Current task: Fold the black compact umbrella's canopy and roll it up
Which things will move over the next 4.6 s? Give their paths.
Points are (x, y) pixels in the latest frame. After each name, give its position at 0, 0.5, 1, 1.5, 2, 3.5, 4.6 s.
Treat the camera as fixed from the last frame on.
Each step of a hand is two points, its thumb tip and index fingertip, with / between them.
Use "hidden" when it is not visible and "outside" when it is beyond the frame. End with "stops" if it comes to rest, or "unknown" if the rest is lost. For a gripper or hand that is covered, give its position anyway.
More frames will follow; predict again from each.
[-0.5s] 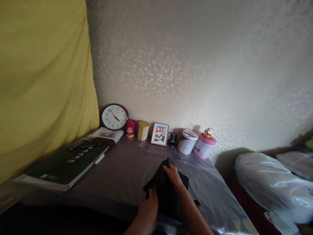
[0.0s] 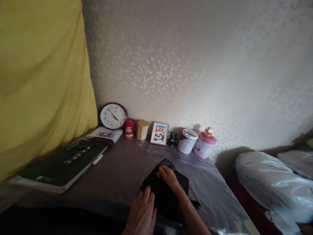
left hand: (153, 209)/(154, 194) (152, 203)/(161, 188) (150, 210)/(160, 188) (148, 207)/(160, 187) (147, 209)/(159, 187) (151, 202)/(153, 190) (152, 207)/(157, 187)
right hand: (160, 168)/(157, 170) (157, 180)/(152, 181) (162, 165)/(158, 168) (161, 167)/(159, 169) (187, 178)/(186, 180) (161, 170)/(160, 168) (162, 164)/(159, 165)

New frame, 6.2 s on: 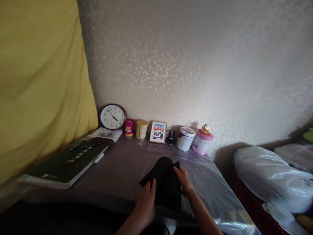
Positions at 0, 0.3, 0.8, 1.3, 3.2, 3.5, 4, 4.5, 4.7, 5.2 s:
left hand: (147, 207)/(154, 181) (148, 204)/(154, 182) (148, 204)/(152, 188) (157, 194)/(161, 181) (155, 201)/(155, 178) (147, 204)/(154, 178) (147, 203)/(153, 177) (148, 206)/(153, 179) (147, 207)/(154, 180) (147, 205)/(151, 185)
right hand: (174, 167)/(173, 170) (166, 160)/(166, 162) (159, 162)/(157, 161) (155, 168)/(151, 168) unknown

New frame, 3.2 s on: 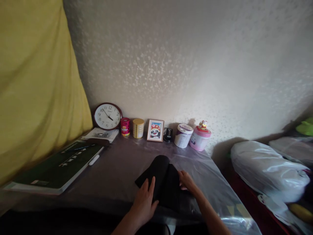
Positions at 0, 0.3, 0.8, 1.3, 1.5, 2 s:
left hand: (153, 201)/(153, 178) (145, 204)/(152, 178) (145, 204)/(151, 177) (146, 207)/(151, 178) (146, 208)/(152, 180) (145, 205)/(149, 185)

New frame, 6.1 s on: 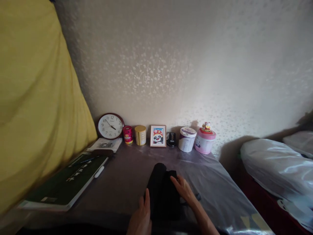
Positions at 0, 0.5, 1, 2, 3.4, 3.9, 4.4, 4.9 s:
black compact umbrella: (161, 191) (160, 191) (157, 194) (156, 194) (157, 189) (157, 190) (156, 192) (154, 196)
left hand: (143, 222)/(148, 191) (142, 223)/(148, 191) (141, 219)/(143, 195) (148, 210)/(148, 195) (144, 213)/(147, 193) (140, 223)/(144, 193) (138, 221)/(146, 194) (139, 222)/(145, 199)
right hand: (173, 178)/(173, 182) (159, 170)/(159, 172) (152, 171)/(150, 174) (151, 183)/(146, 180) (179, 174)/(175, 171) (168, 179)/(168, 181) (154, 173)/(156, 168) (151, 175)/(150, 172)

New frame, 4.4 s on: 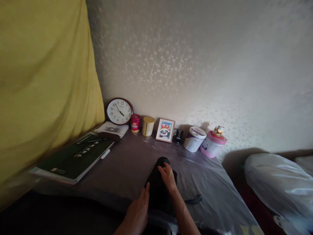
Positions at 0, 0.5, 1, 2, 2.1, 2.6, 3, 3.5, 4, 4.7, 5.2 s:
left hand: (140, 209)/(150, 184) (142, 210)/(148, 189) (156, 205)/(160, 195) (141, 209)/(151, 182) (142, 209)/(150, 184) (144, 204)/(148, 180) (144, 204)/(148, 181) (144, 205)/(148, 182) (144, 204)/(148, 182) (145, 201)/(153, 182) (144, 202)/(149, 182)
right hand: (160, 166)/(161, 162) (157, 168)/(156, 164) (151, 176)/(148, 175) (162, 158)/(158, 160) (164, 158)/(161, 159) (176, 176)/(173, 178) (170, 174)/(169, 174) (160, 166)/(161, 163) (155, 166)/(154, 164) (150, 169)/(146, 171) (154, 170)/(149, 168)

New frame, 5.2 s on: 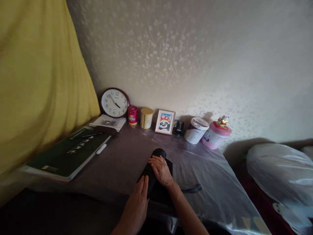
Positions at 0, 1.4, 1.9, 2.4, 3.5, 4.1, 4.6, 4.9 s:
right hand: (153, 165)/(148, 163) (163, 167)/(166, 160) (155, 162)/(158, 155) (148, 164)/(148, 158) (152, 155)/(147, 154) (172, 158)/(169, 160) (165, 164)/(161, 163) (161, 166)/(158, 162)

